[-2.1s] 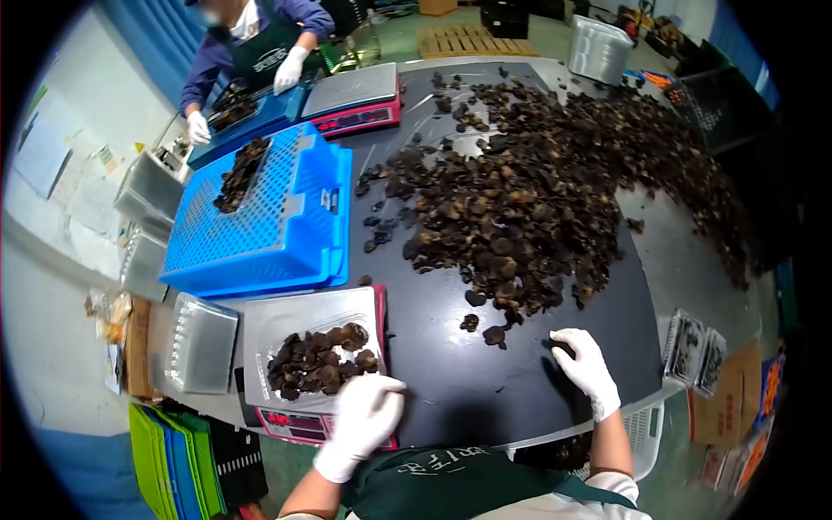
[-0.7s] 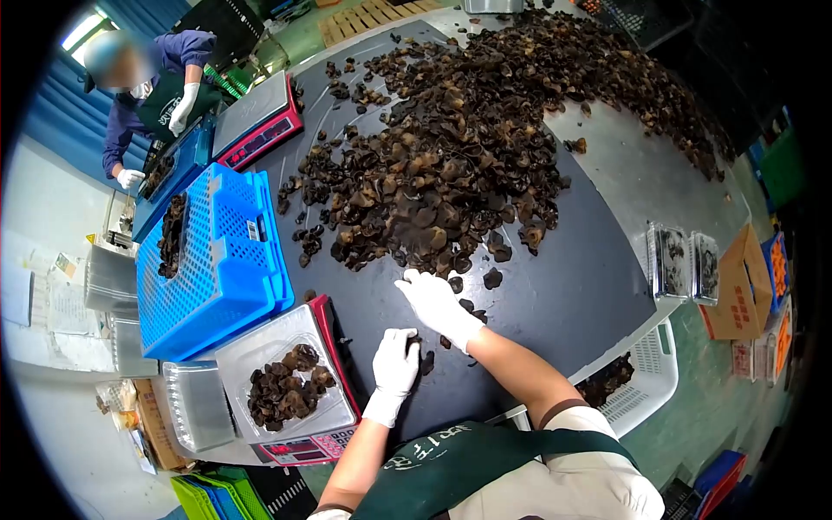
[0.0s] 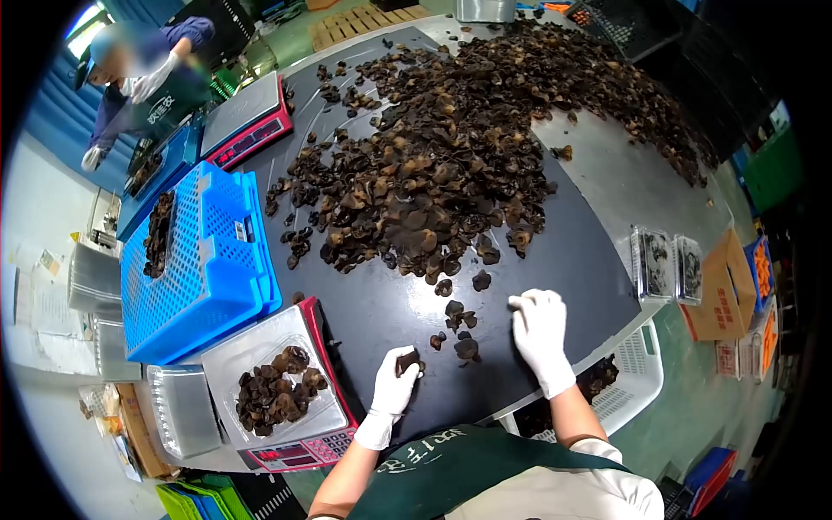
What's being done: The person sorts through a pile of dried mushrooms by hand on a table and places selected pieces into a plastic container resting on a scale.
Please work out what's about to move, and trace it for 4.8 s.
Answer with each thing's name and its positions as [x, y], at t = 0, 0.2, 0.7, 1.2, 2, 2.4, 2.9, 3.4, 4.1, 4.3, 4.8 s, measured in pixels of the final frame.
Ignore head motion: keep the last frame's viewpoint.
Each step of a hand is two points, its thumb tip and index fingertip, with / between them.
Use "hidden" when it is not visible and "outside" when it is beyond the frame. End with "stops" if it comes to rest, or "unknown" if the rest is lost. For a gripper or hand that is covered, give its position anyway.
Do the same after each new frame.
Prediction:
small bunch of dried mushrooms: [408, 363] [413, 360] [414, 370] [410, 407] hidden hidden hidden hidden hidden hidden hidden
left hand: [418, 367]/[413, 351] [414, 368]/[406, 348] [408, 383]/[407, 350] [415, 400]/[422, 383] [259, 410]/[242, 389] [300, 422]/[283, 402] [409, 334]/[411, 302] [413, 361]/[408, 353] [260, 437]/[228, 411] [222, 455]/[198, 435] [244, 436]/[235, 425]
right hand: [515, 312]/[513, 305] [463, 358]/[461, 344] [489, 293]/[490, 286] [483, 250]/[480, 237] [311, 337]/[303, 324] [424, 337]/[414, 335] [463, 299]/[455, 292] [442, 290]/[437, 277] [293, 365]/[271, 354] [348, 339]/[333, 328] [345, 374]/[335, 352]

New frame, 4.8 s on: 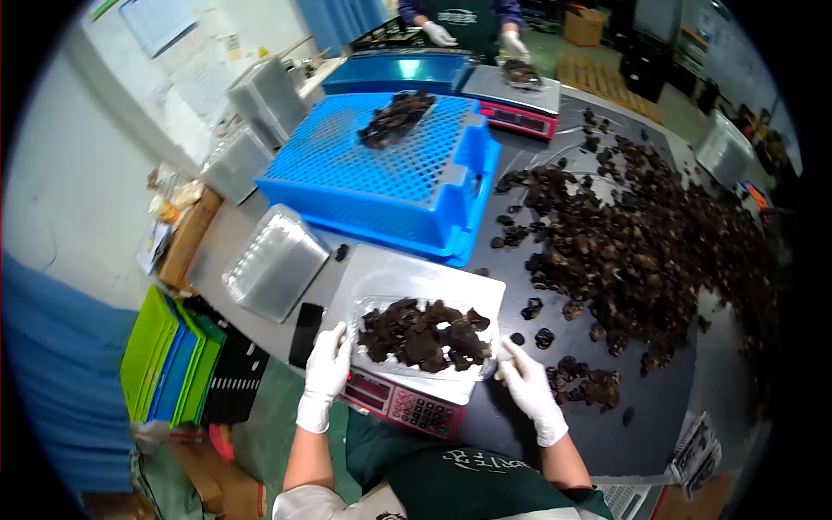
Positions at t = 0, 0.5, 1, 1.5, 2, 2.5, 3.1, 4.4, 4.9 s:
clear plastic tray of mushrooms: [422, 337] [439, 337] [442, 338] [442, 338] [439, 243] [440, 158] [426, 128] stops
clear plastic tray: hidden hidden hidden hidden hidden hidden hidden [411, 318] [435, 328]
left hand: [344, 343]/[343, 326] [360, 340]/[363, 324] [348, 337]/[349, 323] [337, 330]/[337, 320] [366, 257]/[369, 254] [394, 186]/[392, 185] [369, 182]/[362, 167] [395, 357]/[405, 352] [530, 388]/[544, 368]
right hand: [502, 365]/[502, 342] [545, 337]/[546, 327] [507, 330]/[509, 308] [521, 377]/[520, 351] [507, 273]/[506, 244] [503, 210]/[497, 198] [564, 337]/[555, 330] [574, 343]/[573, 329] [570, 341]/[572, 347]

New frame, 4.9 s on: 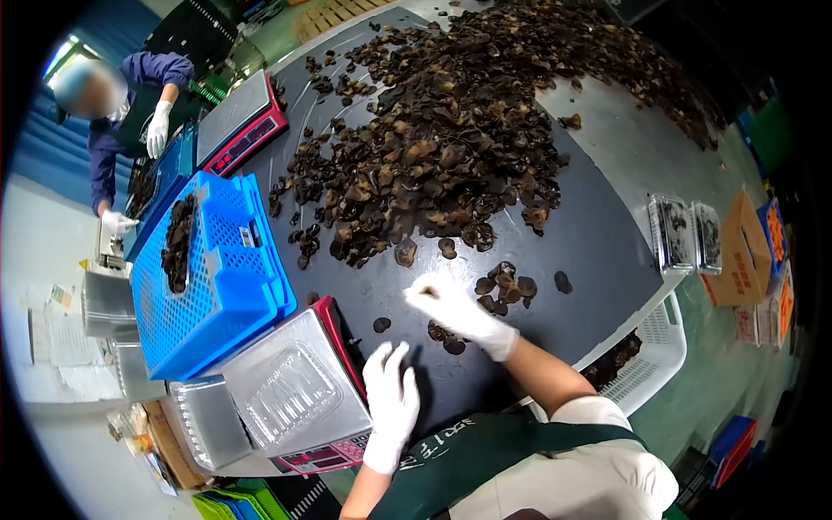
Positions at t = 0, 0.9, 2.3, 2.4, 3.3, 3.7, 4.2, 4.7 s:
handful of dried mushrooms: hidden [416, 311] [414, 394] [344, 413] [289, 414] stops
handful of dried mushrooms: hidden hidden hidden hidden [549, 296] [546, 299] [521, 299] [474, 331]
left hand: [409, 371]/[402, 347] [410, 313]/[404, 297] [385, 380]/[401, 371] [308, 399]/[321, 386] [462, 343]/[461, 326] [493, 309]/[494, 303] [448, 295]/[457, 289] [475, 319]/[486, 310]
right hand: [408, 299]/[419, 299] [510, 277]/[502, 256] [444, 367]/[432, 324] [480, 309]/[475, 286] [559, 268]/[535, 275] [560, 280]/[535, 283] [539, 278]/[508, 284] [484, 349]/[477, 315]

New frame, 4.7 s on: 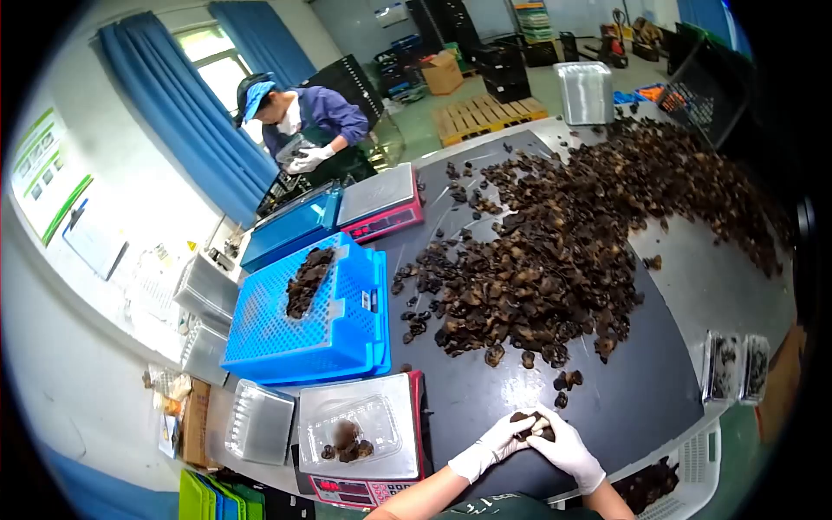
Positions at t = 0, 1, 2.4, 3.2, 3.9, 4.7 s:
handful of dried mushrooms: [528, 425] [441, 447] hidden hidden hidden hidden
handful of dried mushrooms: hidden hidden [510, 442] [505, 425] [506, 449] [331, 436]
left hand: [531, 417]/[543, 413] [437, 434]/[449, 427] [501, 437]/[508, 435] [507, 432]/[512, 413] [508, 430]/[524, 430] [326, 429]/[324, 423]
right hand: [531, 439]/[534, 413] [555, 388]/[554, 377] [558, 409]/[548, 405] [564, 405]/[564, 394] [557, 427]/[558, 413] [501, 437]/[499, 432]

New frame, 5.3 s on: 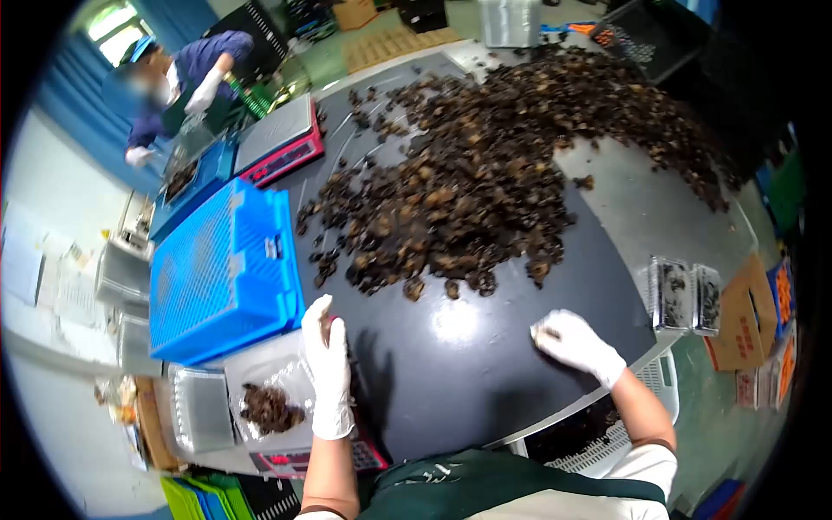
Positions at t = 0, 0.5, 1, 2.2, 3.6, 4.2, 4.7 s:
left hand: [335, 321]/[323, 298] [359, 249]/[348, 242] [440, 287]/[435, 269] [442, 398]/[441, 386] [412, 358]/[413, 345] [469, 391]/[465, 383] [430, 381]/[422, 361]
right hand: [538, 338]/[540, 337] [545, 206]/[555, 191] [485, 274]/[485, 248] [476, 419]/[465, 398] [480, 384]/[474, 373] [577, 350]/[575, 338] [505, 391]/[505, 381]

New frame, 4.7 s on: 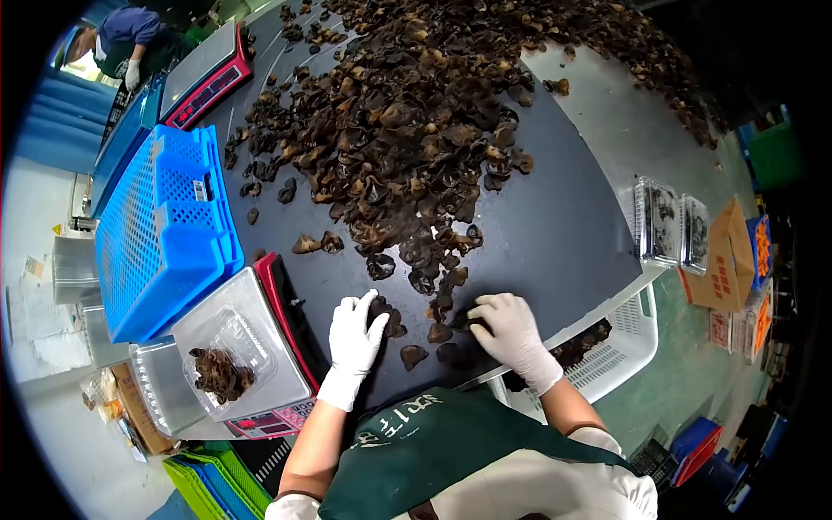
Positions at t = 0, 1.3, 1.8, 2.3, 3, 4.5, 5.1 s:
left hand: [385, 318]/[374, 295] [365, 333]/[355, 302] [363, 327]/[350, 298] [417, 352]/[404, 315] [409, 286]/[418, 264] [369, 324]/[368, 317] [382, 318]/[380, 310]
right hand: [474, 326]/[473, 315] [461, 362]/[456, 349] [496, 364]/[484, 351] [509, 365]/[503, 351] [427, 295]/[429, 251] [518, 341]/[498, 327] [467, 279]/[449, 255]

